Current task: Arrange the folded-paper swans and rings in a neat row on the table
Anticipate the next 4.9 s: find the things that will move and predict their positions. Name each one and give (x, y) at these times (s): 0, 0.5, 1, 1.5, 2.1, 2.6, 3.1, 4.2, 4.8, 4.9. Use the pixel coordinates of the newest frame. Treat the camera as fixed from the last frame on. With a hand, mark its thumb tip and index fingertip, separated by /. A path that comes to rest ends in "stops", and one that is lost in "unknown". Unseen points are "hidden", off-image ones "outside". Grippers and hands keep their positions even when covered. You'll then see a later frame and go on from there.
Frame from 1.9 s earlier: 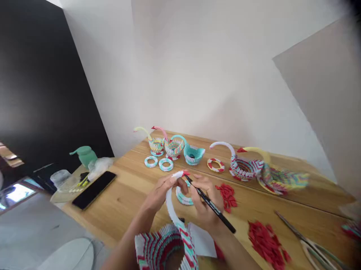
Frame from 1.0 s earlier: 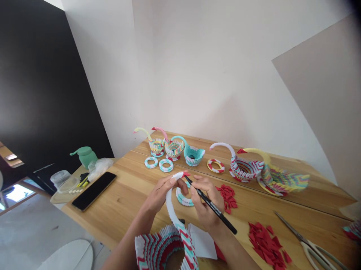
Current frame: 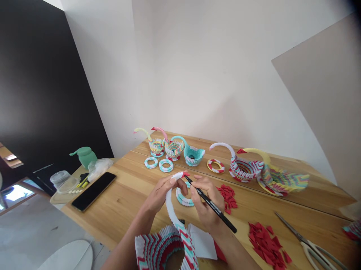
black marker pen: (212, 204) (212, 204) (213, 204) (213, 204) (212, 204) (212, 204) (212, 204) (212, 204) (216, 205) (219, 206)

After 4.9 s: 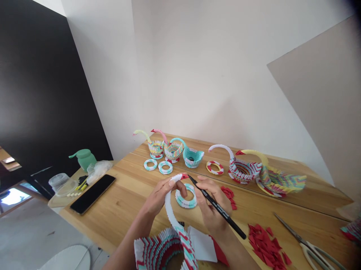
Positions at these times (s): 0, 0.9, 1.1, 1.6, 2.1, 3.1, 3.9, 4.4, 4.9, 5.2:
red, teal and white paper swan with red beak: (166, 246) (170, 260) (173, 266) outside outside hidden (152, 200) (139, 210) (142, 208) (145, 205)
black marker pen: (217, 207) outside outside outside outside (178, 209) (180, 191) (156, 191) (142, 185) (145, 185)
left hand: (176, 179)/(185, 193) (179, 189)/(177, 201) (176, 199)/(184, 195) (177, 244)/(187, 216) (183, 254)/(189, 251) unknown
right hand: (198, 190)/(197, 186) (231, 264)/(225, 249) outside/(214, 256) outside outside/(217, 268) (166, 216)/(169, 193) (170, 189)/(172, 177) (143, 183)/(143, 174) (125, 180)/(123, 176) (125, 180)/(124, 177)

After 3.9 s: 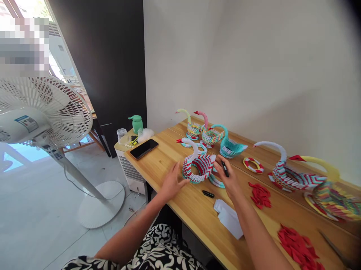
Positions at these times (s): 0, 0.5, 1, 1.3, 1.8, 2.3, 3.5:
black marker pen: (224, 168) (212, 158) (203, 150) (204, 150) (204, 149) (229, 186) (250, 222)
left hand: (188, 180)/(181, 160) (169, 142)/(170, 136) (178, 138)/(179, 142) (182, 138)/(179, 144) (175, 135)/(179, 138) (196, 188)/(191, 195) (216, 198)/(215, 199)
right hand: (216, 164)/(217, 156) (203, 149)/(200, 142) (190, 141)/(186, 139) (189, 141)/(185, 140) (194, 141)/(189, 137) (227, 180)/(224, 165) (254, 230)/(244, 217)

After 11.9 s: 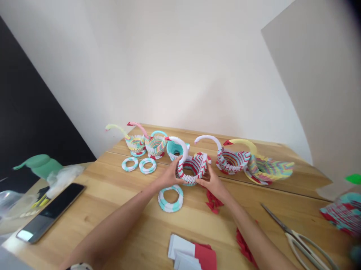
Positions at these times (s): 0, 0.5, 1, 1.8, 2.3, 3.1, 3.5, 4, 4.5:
left hand: (186, 183)/(182, 156) (152, 171)/(155, 159) unknown
right hand: (196, 177)/(205, 159) (216, 182)/(220, 162) (153, 192)/(148, 181) (142, 156)/(140, 156) (142, 155)/(141, 154) (139, 155)/(138, 154) (138, 156)/(135, 153) (157, 161)/(154, 151) (156, 154)/(157, 154)

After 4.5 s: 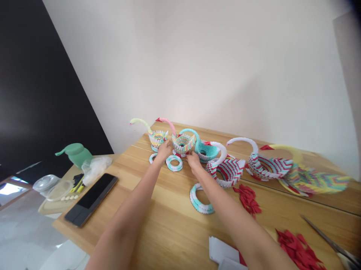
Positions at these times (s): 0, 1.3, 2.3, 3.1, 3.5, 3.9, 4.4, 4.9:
left hand: (170, 148)/(174, 143) (170, 149)/(172, 149) (191, 171)/(197, 171) (195, 174)/(199, 174) stops
right hand: (183, 153)/(183, 152) (187, 154)/(182, 151) (191, 133)/(188, 129) (199, 129)/(198, 128) (200, 131)/(199, 130) (200, 131)/(200, 130) (199, 133)/(199, 131) (199, 135)/(200, 135)

